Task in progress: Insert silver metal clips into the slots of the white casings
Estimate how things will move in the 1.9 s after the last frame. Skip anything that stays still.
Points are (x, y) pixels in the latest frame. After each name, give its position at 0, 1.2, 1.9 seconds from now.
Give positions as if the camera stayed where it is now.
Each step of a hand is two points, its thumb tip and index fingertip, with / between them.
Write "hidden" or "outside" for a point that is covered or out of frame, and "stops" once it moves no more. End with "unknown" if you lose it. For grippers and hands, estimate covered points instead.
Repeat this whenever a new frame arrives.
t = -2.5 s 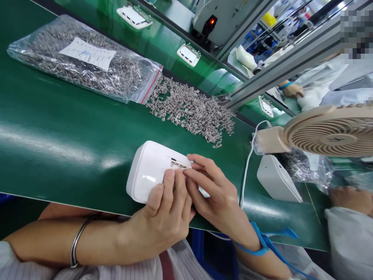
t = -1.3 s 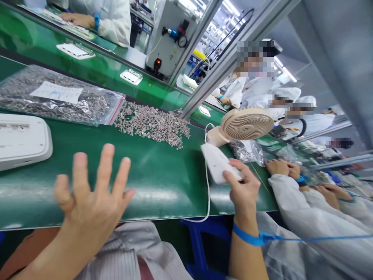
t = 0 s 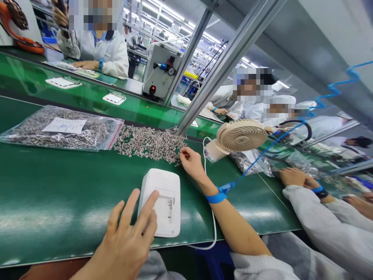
white plastic casing: (160, 202) (146, 187) (143, 188)
small silver metal clip: (181, 153) (160, 178) (158, 179)
left hand: (152, 228)/(155, 213) (166, 209)/(166, 187) (165, 210)/(164, 188)
right hand: (181, 154)/(180, 155) (165, 176)/(163, 182) (166, 183)/(159, 183)

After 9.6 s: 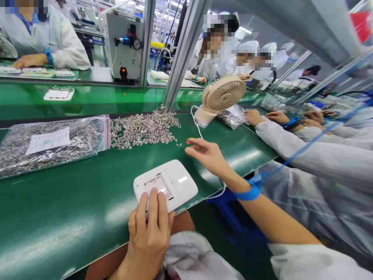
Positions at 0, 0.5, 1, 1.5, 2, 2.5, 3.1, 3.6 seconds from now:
white plastic casing: (166, 186) (140, 189) (125, 211) (118, 211) (119, 209) (122, 211) (123, 212) outside
small silver metal clip: hidden (184, 147) (153, 186) (148, 188) (147, 187) (147, 187) hidden hidden
left hand: (170, 209)/(164, 193) (143, 214)/(142, 205) (170, 223)/(161, 198) (167, 222)/(159, 197) (167, 219)/(157, 193) (168, 215)/(157, 194) (158, 215)/(146, 196) (114, 203)/(109, 177)
right hand: (186, 149)/(185, 140) (186, 148)/(180, 148) (157, 183)/(158, 188) (155, 184)/(152, 191) (155, 187)/(149, 192) (158, 193)/(147, 193) (152, 179)/(149, 180) (174, 142)/(177, 141)

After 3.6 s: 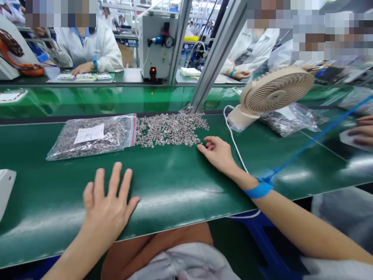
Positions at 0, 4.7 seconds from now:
left hand: (134, 193)/(132, 170) (163, 178)/(169, 164)
right hand: (199, 144)/(203, 142) (202, 127)/(197, 126)

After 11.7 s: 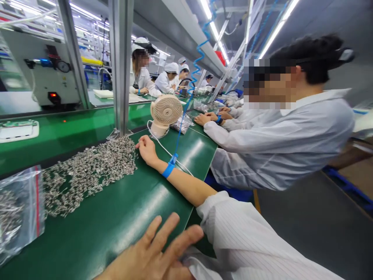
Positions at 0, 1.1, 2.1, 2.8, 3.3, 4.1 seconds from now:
left hand: (182, 268)/(194, 246) (86, 178)/(68, 167) (58, 177)/(57, 182) (68, 191)/(59, 196) (73, 186)/(64, 189) (122, 196)/(123, 200)
right hand: (140, 142)/(138, 142) (129, 155)/(130, 156) (128, 156)/(128, 157) (116, 164)/(112, 162) (116, 170)/(112, 169) (117, 166)/(112, 170)

